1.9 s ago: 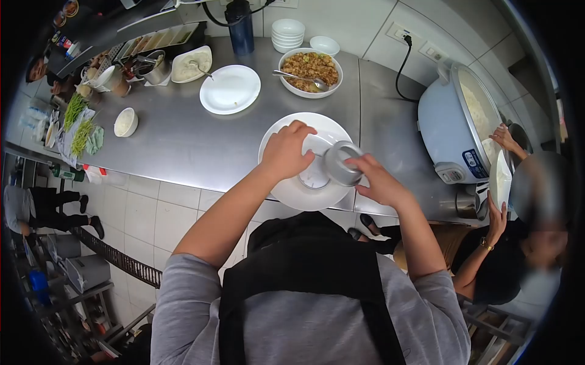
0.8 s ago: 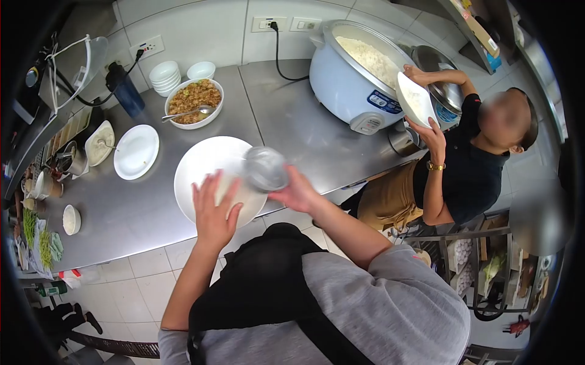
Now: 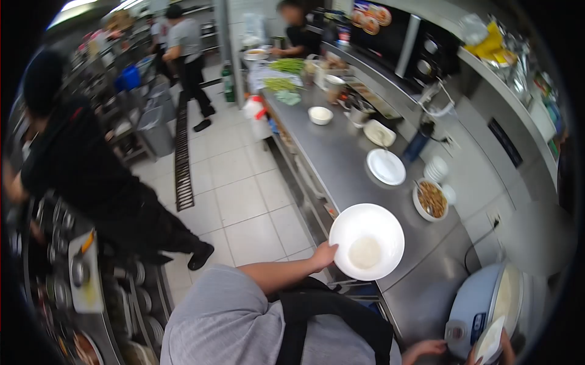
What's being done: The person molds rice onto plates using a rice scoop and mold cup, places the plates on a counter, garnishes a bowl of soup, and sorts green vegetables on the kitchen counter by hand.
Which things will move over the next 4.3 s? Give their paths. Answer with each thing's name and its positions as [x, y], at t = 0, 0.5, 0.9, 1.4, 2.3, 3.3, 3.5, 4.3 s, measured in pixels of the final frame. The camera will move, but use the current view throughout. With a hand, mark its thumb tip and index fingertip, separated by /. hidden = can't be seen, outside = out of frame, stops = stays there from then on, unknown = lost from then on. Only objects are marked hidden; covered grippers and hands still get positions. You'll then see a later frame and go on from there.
large white plate with molded rice: [367, 241] [181, 326] outside hidden hidden hidden hidden hidden
left hand: [336, 245]/[339, 245] [179, 349]/[182, 344] outside unknown
right hand: [441, 340]/[446, 343] [331, 292]/[333, 281] [279, 318]/[280, 308] [279, 333]/[282, 323] [448, 223]/[463, 215] [283, 226]/[287, 232] [297, 155]/[295, 157] [284, 92]/[293, 83]

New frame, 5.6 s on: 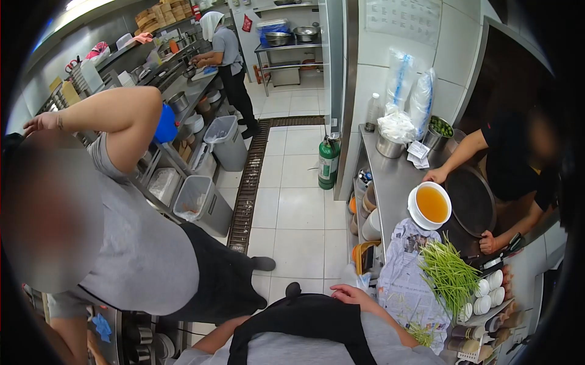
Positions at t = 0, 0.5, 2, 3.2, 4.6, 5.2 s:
left hand: [258, 320]/[258, 317] [294, 233]/[295, 229] [420, 187]/[421, 189] [416, 186]/[416, 190] [407, 193]/[420, 184] unknown
right hand: [336, 294]/[331, 288] [338, 259]/[336, 255] [400, 276]/[405, 279] unknown

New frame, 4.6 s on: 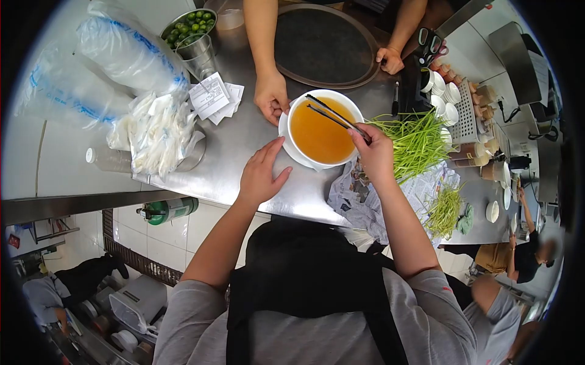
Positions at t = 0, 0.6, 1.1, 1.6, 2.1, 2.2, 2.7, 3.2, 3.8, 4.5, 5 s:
metal tongs: [336, 117] [331, 116] [328, 119] [327, 119] [329, 118] [330, 117] [332, 116] [334, 114] [336, 108] [373, 161] [372, 173]
right hand: [350, 132]/[354, 128] [344, 130]/[350, 124] [341, 133]/[347, 127] [338, 133]/[345, 127] [341, 133]/[346, 127] [341, 133]/[347, 127] [342, 131]/[347, 125] [343, 128]/[349, 124] [346, 126]/[352, 121] [385, 183]/[390, 173] [391, 190]/[385, 189]

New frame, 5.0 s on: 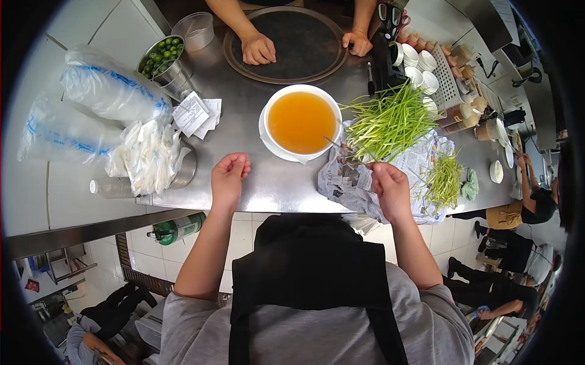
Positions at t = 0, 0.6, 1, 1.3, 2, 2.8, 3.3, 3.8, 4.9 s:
metal tongs: [352, 153] [366, 149] [367, 155] [344, 143] [329, 135] [314, 105] [310, 103] [310, 101] [305, 105]
left hand: [242, 157]/[248, 156] [298, 155]/[300, 144] [288, 141]/[292, 138] [271, 165]/[271, 159] [275, 169]/[269, 157] stops
right hand: [375, 167]/[369, 167] [389, 164]/[377, 174] [388, 173]/[376, 181] [359, 159]/[362, 155] [342, 148]/[346, 144] [325, 117]/[330, 113] [321, 113]/[327, 109] [321, 113]/[326, 110] [316, 115]/[321, 111]

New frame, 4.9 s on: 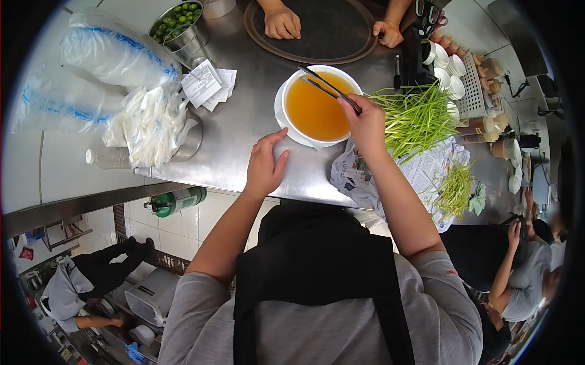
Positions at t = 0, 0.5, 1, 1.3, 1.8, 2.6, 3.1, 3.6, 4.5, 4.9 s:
metal tongs: [330, 89] [330, 87] [331, 87] [330, 87] [329, 89] [343, 78] [385, 129] [358, 192] [520, 156] [524, 151]
left hand: [286, 153]/[280, 137] [286, 152]/[280, 138] [286, 152]/[280, 138] [286, 152]/[279, 138] [286, 153]/[280, 137] [281, 149]/[274, 137] [266, 139]/[272, 137] [322, 174]/[325, 161] [445, 201]/[457, 189] [478, 209]/[482, 205]
right hand: [340, 101]/[346, 97] [340, 100]/[347, 96] [342, 101]/[349, 97] [341, 100]/[349, 96] [340, 101]/[346, 97] [357, 95]/[363, 90] [397, 153]/[401, 148] [375, 208]/[381, 197] [527, 157]/[527, 157] [531, 145]/[531, 147]

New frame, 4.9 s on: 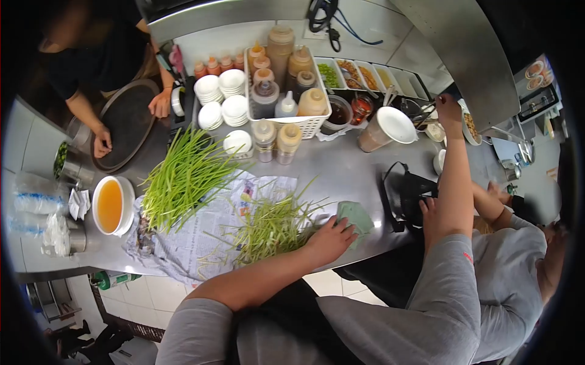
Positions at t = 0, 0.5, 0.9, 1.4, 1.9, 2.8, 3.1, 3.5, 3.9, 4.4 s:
metal spoon: hidden [389, 96] [365, 80] [335, 63] [346, 68] [355, 92] [258, 109] [99, 202] [144, 194] [342, 71]
spoonful of chopped green onions: hidden hidden hidden hidden hidden [339, 88] [199, 123] [101, 217] stops
left hand: [342, 243]/[354, 234] [287, 246]/[292, 227] [127, 242]/[115, 241] [130, 241]/[119, 240] [130, 240]/[118, 240] [112, 245]/[109, 242] [95, 226]/[91, 221] [81, 222]/[86, 213] [98, 241]/[97, 230] [115, 262]/[110, 257]
right hand: [435, 96]/[440, 98] [389, 75]/[395, 71] [328, 80]/[335, 80] [341, 76]/[341, 75] [351, 83]/[351, 81] [368, 99]/[370, 97] [271, 118]/[277, 108] [113, 208]/[109, 201] [162, 209]/[158, 196] [347, 89]/[345, 88]

